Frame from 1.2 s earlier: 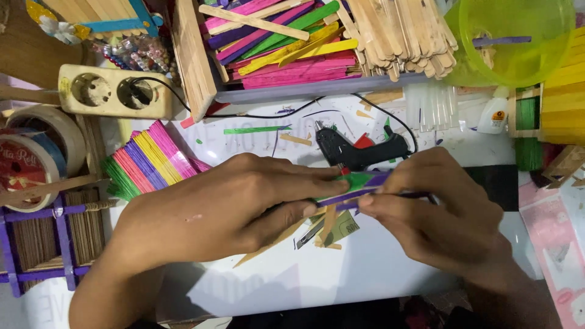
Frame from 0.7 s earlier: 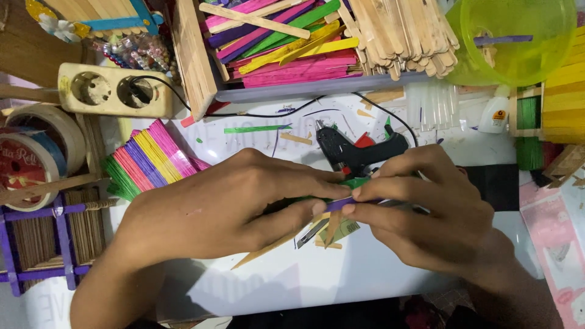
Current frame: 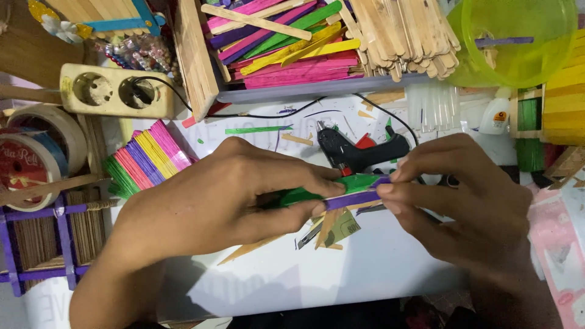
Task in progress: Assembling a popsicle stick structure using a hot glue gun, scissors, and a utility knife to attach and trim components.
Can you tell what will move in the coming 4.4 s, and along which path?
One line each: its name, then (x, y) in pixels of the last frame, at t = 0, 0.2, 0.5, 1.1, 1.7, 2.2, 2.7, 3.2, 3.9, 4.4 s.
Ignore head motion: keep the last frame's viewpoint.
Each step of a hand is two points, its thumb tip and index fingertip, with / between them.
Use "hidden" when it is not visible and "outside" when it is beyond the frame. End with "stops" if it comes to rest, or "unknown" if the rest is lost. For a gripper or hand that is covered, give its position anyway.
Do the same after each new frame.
green and purple popsicle stick structure: (320, 192) (321, 191) (322, 192) (321, 189) (325, 187) (325, 186) (326, 187) (321, 191) (327, 177) (326, 177)
purple popsicle stick: (358, 197) (357, 196) (356, 198) (366, 196) (367, 195) (369, 193) (373, 193) (361, 198) (386, 184) (415, 171)
left hand: (320, 216)/(341, 195) (321, 211)/(340, 195) (319, 205)/(343, 200) (320, 217)/(340, 197) (313, 215)/(349, 197) (310, 213)/(331, 200) (308, 211)/(329, 201) (319, 216)/(338, 206) (310, 197)/(323, 197) (295, 193)/(310, 192)
right hand: (390, 200)/(385, 189) (391, 200)/(383, 191) (391, 200)/(383, 192) (413, 192)/(410, 184) (404, 190)/(406, 182) (406, 195)/(409, 181) (415, 191)/(413, 181) (385, 199)/(392, 187) (423, 186)/(437, 175) (447, 170)/(457, 163)

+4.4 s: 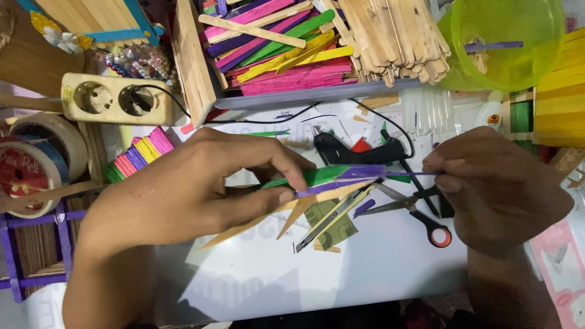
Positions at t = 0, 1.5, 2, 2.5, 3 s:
green and purple popsicle stick structure: (318, 180) (301, 203) stops
purple popsicle stick: (409, 174) (356, 166) (345, 178) (343, 171) (354, 152)
scissors with black and red handles: (408, 202) (408, 202) (408, 202) (410, 201) (440, 220)
left hand: (290, 196)/(304, 194) (326, 205)/(323, 182) (353, 187)/(344, 184) (331, 167)/(341, 169) (322, 167)/(345, 158)
right hand: (440, 172)/(449, 165) (367, 194)/(384, 188) (359, 215)/(371, 208) (438, 235)/(423, 194) (479, 251)/(462, 211)

